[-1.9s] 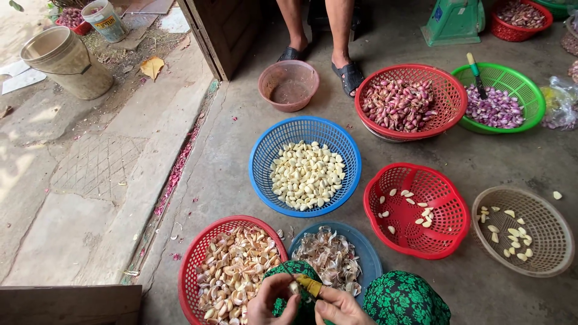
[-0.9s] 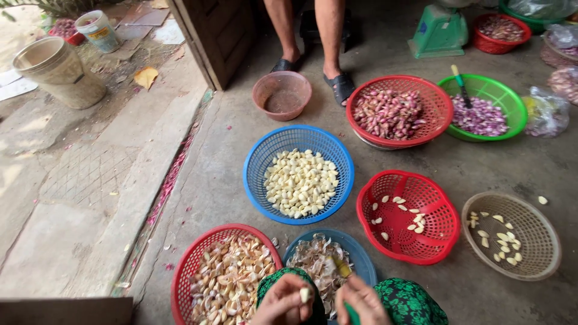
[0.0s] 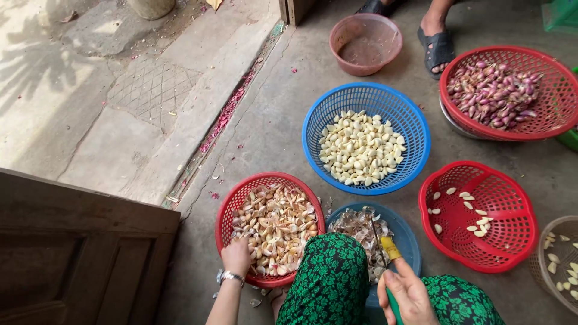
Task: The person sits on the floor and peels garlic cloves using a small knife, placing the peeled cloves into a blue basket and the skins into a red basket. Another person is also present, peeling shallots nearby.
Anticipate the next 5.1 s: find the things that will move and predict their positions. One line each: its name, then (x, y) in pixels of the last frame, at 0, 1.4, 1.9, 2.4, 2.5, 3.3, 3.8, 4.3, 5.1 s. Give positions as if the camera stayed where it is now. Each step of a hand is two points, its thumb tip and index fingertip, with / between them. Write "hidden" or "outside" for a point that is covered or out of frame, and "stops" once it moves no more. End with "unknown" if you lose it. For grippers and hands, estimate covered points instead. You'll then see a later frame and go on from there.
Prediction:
small knife with green handle: (384, 266) (404, 268) (401, 248) (380, 254) (367, 259) (343, 272) (344, 261) (351, 262) (396, 273)
left hand: (250, 247)/(244, 245) (263, 234)/(261, 216) (264, 250)/(264, 248) (256, 239)/(253, 235) (262, 238)/(260, 229) (331, 271)/(336, 255) (335, 264)/(331, 249) (333, 259)/(331, 243) (328, 248)/(338, 234)
right hand: (390, 276)/(383, 254) (408, 274)/(400, 250) (407, 260)/(396, 243) (383, 265)/(378, 245) (374, 272)/(366, 252) (350, 287)/(342, 271) (354, 282)/(339, 260) (359, 278)/(347, 253) (400, 271)/(390, 250)

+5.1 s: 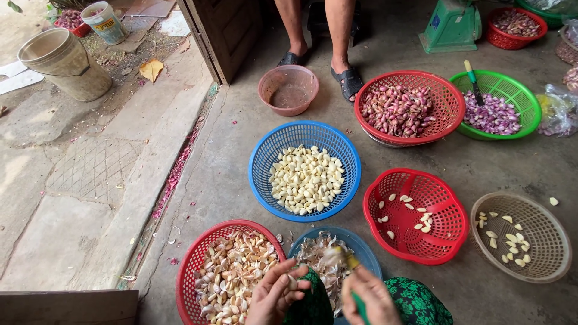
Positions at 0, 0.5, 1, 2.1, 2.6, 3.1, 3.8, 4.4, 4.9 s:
small knife with green handle: (351, 284) (378, 281) (350, 282) (308, 290) (345, 279) (322, 288) (357, 283) (373, 276) (374, 245)
left hand: (285, 278)/(293, 262) (239, 233)/(239, 228) (231, 274)/(231, 271) (303, 291)/(296, 276) (294, 289)/(296, 270) (299, 289)/(297, 272) (284, 276)/(294, 264) (253, 238)/(249, 223) (236, 297)/(226, 291)
right hand: (353, 281)/(341, 264) (381, 286)/(371, 263) (354, 281)/(345, 263) (320, 308)/(308, 291) (346, 277)/(332, 254) (326, 298)/(311, 276) (358, 278)/(349, 259) (375, 280)/(367, 255) (380, 252)/(372, 227)

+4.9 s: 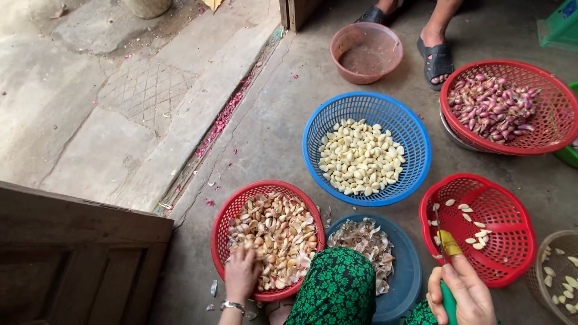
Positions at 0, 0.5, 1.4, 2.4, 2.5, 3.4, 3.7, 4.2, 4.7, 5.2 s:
small knife with green handle: (443, 264) (418, 270) (357, 284) (417, 284) (398, 292) (368, 286) (359, 282) (363, 284) (396, 283) (357, 280)
garlic clove: hidden hidden (337, 254) (347, 264) (345, 259) (351, 267) (347, 268) (349, 272) (338, 258) (338, 258)
left hand: (260, 260)/(252, 252) (263, 239)/(263, 239) (330, 265)/(329, 253) (337, 270)/(341, 257) (336, 268)/(339, 253) (346, 279)/(342, 259) (351, 281)/(341, 264) (350, 283)/(344, 264) (335, 264)/(337, 249) (341, 264)/(336, 254)
right hand: (449, 273)/(446, 243) (421, 268)/(416, 241) (369, 303)/(356, 274) (420, 277)/(415, 282) (399, 285)/(384, 254) (377, 301)/(360, 268) (367, 301)/(354, 271) (373, 304)/(355, 274) (402, 287)/(386, 265) (364, 301)/(359, 272)

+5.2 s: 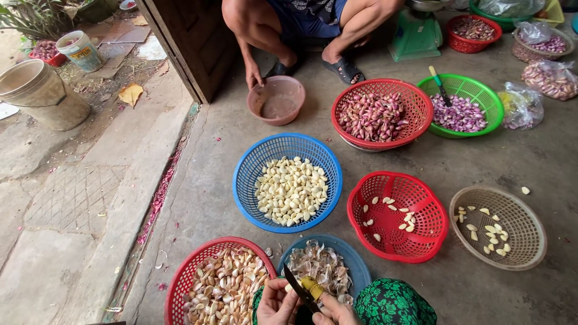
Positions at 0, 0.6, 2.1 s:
small knife with green handle: (309, 302) (345, 294) (304, 302)
left hand: (293, 292)/(287, 285) (271, 250)/(266, 230) (290, 293)/(288, 278)
right hand: (318, 318)/(310, 293) (352, 303)/(345, 278) (315, 318)/(301, 292)

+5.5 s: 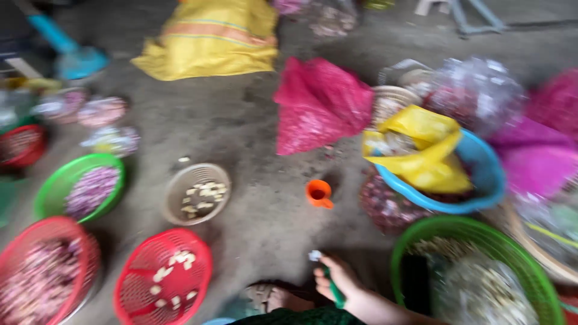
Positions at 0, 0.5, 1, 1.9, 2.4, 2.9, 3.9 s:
small knife with green handle: (332, 285) outside outside outside outside outside outside

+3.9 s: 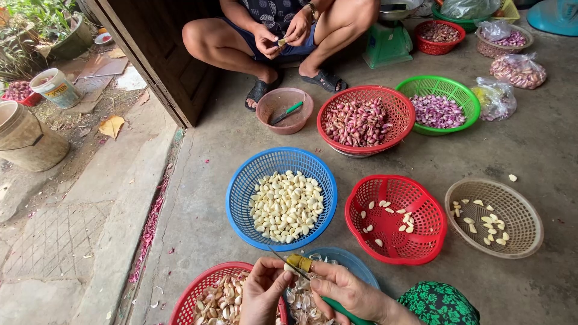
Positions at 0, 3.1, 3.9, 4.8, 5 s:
small knife with green handle: (312, 283) (302, 282) (295, 294) (296, 291) (300, 292)
garlic clove: (289, 268) (251, 262) (277, 272) (282, 273) (284, 265)
left hand: (288, 275)/(282, 267) (242, 269)/(246, 254) (272, 278)/(271, 268) (273, 277)/(272, 270) (290, 283)/(286, 263)
right hand: (315, 284)/(294, 275) (308, 295)/(290, 263) (301, 307)/(295, 290) (302, 304)/(296, 300) (306, 303)/(290, 290)

